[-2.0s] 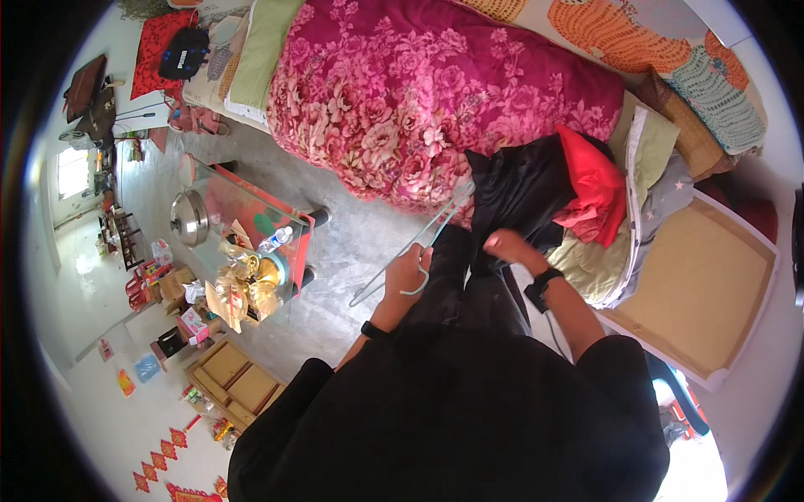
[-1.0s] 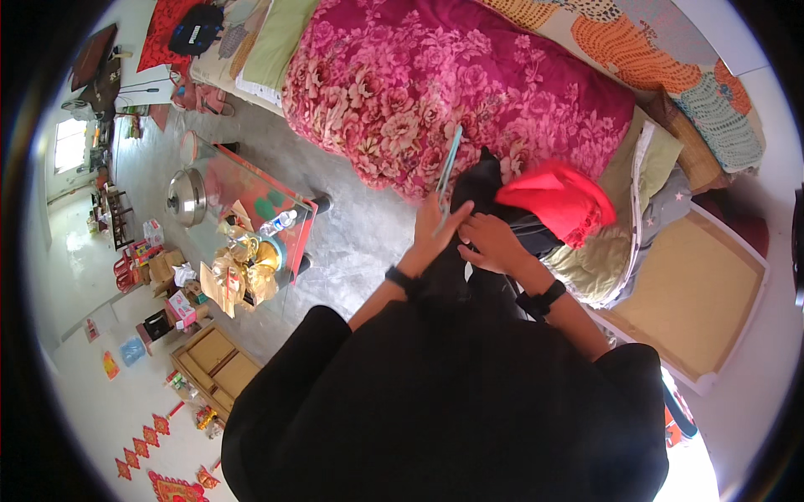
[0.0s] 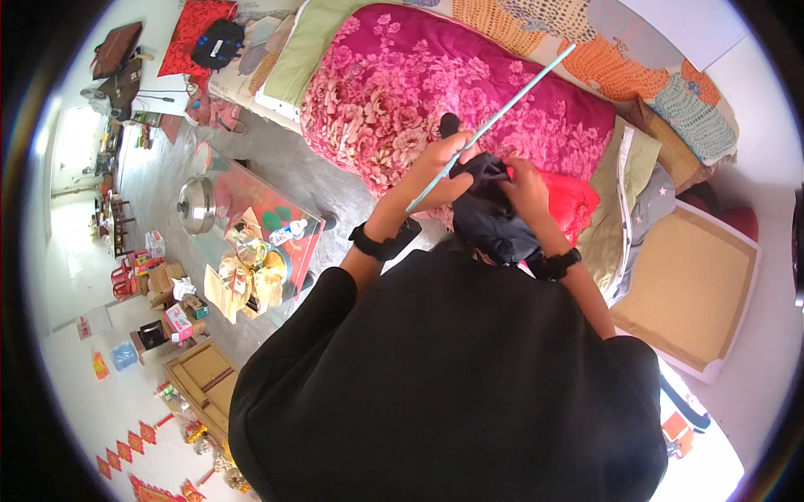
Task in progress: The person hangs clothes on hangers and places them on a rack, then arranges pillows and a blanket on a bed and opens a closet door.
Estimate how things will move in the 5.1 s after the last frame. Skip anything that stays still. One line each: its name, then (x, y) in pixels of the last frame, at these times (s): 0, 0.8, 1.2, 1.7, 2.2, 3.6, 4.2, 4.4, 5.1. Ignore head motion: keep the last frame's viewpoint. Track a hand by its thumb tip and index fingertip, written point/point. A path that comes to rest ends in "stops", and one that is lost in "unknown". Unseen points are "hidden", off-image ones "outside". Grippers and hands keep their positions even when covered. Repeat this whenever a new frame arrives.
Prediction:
light blue hanger: (480, 134) (443, 117) (456, 122) (454, 135) (558, 177) (561, 258) (573, 442) (548, 481) outside
black garment: (490, 211) (513, 188) (514, 190) (520, 205) (540, 220) (582, 256) (563, 434) (551, 469) outside
left hand: (459, 173)/(457, 161) (446, 153)/(446, 140) (461, 151)/(435, 156) (446, 152)/(432, 174) (520, 192)/(512, 207) (562, 263)/(544, 245) (581, 437)/(598, 419) (574, 467)/(579, 457) outside
right hand: (502, 179)/(510, 157) (602, 134)/(585, 121) (601, 148)/(592, 131) (586, 159)/(577, 147) (589, 163)/(581, 148) (592, 316)/(617, 300) (559, 457)/(551, 466) (531, 489)/(518, 495) outside

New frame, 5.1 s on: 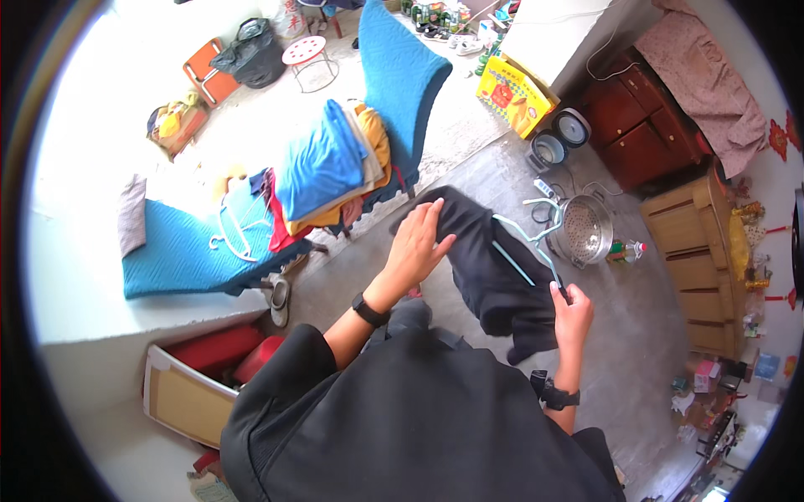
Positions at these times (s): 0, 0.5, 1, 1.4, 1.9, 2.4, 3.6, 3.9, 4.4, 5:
light blue hanger: (533, 245) (579, 93) outside outside outside hidden hidden hidden hidden hidden
black garment: (492, 274) (547, 117) outside outside outside outside hidden hidden hidden hidden
left hand: (452, 240)/(443, 202) (527, 179)/(535, 150) (504, 63)/(491, 45) outside outside outside (488, 74)/(494, 79) (487, 114)/(489, 123) (457, 201)/(457, 211) (328, 241)/(330, 241)
right hand: (554, 285)/(569, 305) (580, 129)/(582, 136) outside/(509, 1) outside outside unknown

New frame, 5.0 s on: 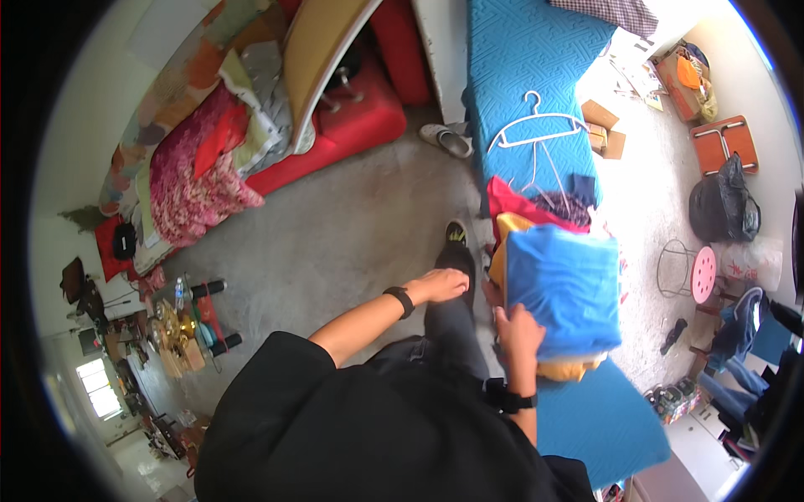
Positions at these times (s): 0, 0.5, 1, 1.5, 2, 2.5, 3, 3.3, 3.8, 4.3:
red fringed scarf: (221, 138) (221, 138) (221, 138) (221, 138) (221, 138) (217, 147) (192, 136) (150, 117) (110, 91) (113, 120)
pale pink hanger: (538, 129) (539, 135) (463, 180) (295, 197) (209, 204) (183, 199) (169, 189) (171, 183) (191, 166) (174, 171)
left hand: (463, 286)/(463, 285) (492, 149)/(495, 145) (402, 195)/(409, 186) (272, 211)/(273, 212) (193, 214)/(198, 215) (174, 209)/(178, 211) (164, 200)/(169, 201) (167, 190)/(171, 193) (181, 168)/(181, 168) (167, 176)/(175, 172)
right hand: (499, 309)/(514, 313) (507, 225)/(507, 233) (505, 174)/(521, 164) (283, 172)/(290, 166) (203, 191)/(202, 189) (232, 148)/(228, 134) (198, 109)/(200, 109) (144, 94)/(143, 93) unknown

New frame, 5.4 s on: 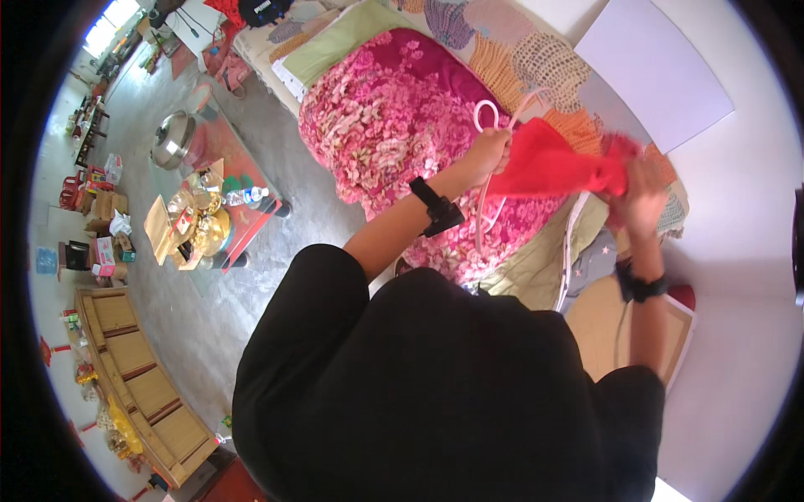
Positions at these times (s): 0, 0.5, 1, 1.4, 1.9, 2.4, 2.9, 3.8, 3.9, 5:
red fringed scarf: (555, 166) (541, 244) (525, 363) outside outside outside outside hidden hidden hidden
pale pink hanger: (505, 148) (560, 197) (492, 378) (350, 491) outside outside outside hidden hidden hidden
left hand: (510, 136)/(507, 147) (554, 193)/(544, 196) (493, 383)/(500, 373) (383, 488)/(387, 491) outside outside outside outside outside outside
right hand: (621, 182)/(626, 165) (546, 289)/(563, 268) (482, 397)/(478, 404) (326, 493)/(316, 488) outside outside outside unknown

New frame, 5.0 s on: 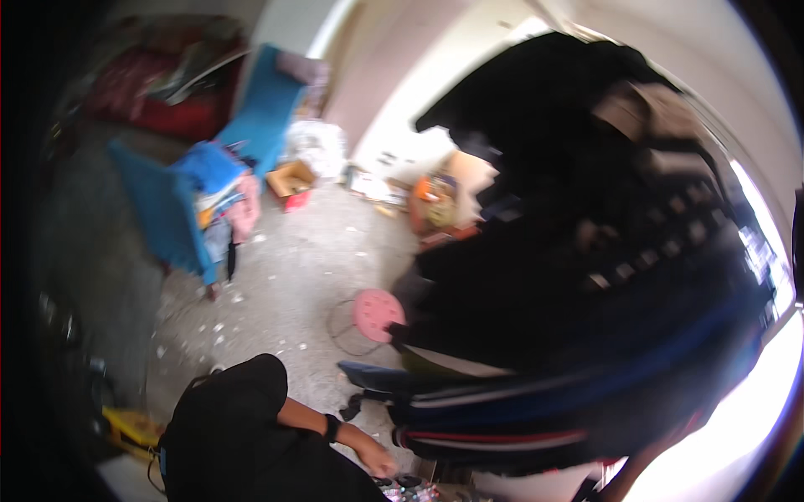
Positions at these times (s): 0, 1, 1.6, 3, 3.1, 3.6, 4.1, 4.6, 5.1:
pink floral blanket: (126, 82) (126, 82) (126, 82) (126, 82) (126, 82) (146, 81) (144, 65) (138, 56) (149, 35)
left hand: (381, 477)/(381, 474) (97, 279)/(94, 283) (68, 216)/(66, 224) (100, 108)/(99, 112) (104, 100)/(103, 106) (113, 92)/(115, 101) (109, 90)/(112, 99) (98, 91)/(99, 92) (130, 35)/(128, 34)
right hand: (688, 360)/(698, 346) (158, 259)/(162, 260) (132, 183)/(134, 186) (147, 104)/(155, 107) (147, 104)/(156, 108) (146, 108)/(150, 108) (152, 78)/(150, 84) (163, 63)/(163, 68) (190, 40)/(190, 44)

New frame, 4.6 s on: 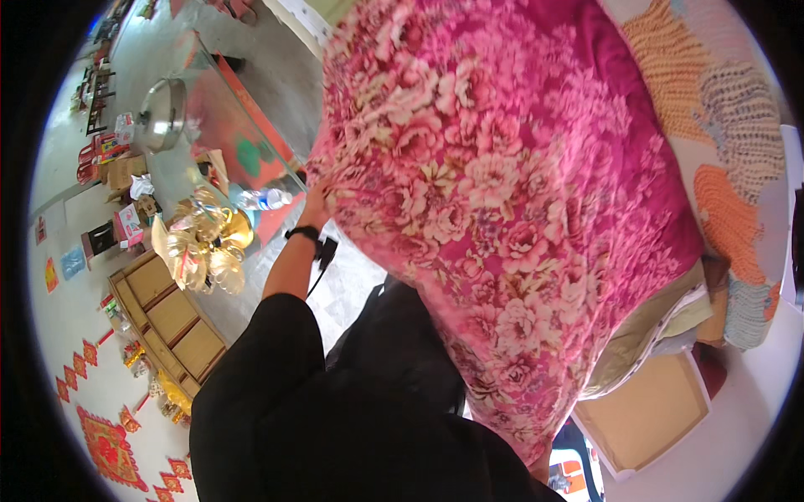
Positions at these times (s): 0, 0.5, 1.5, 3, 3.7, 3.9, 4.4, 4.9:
pink floral blanket: (502, 195) (592, 183) (589, 144) (509, 11) outside outside hidden outside
left hand: (316, 180)/(321, 179) outside (537, 50)/(498, 19) outside outside/(413, 4) outside unknown
right hand: (550, 403)/(548, 392) (638, 401)/(637, 387) (622, 299)/(614, 303) (611, 100)/(595, 110) (605, 42)/(581, 43) outside unknown

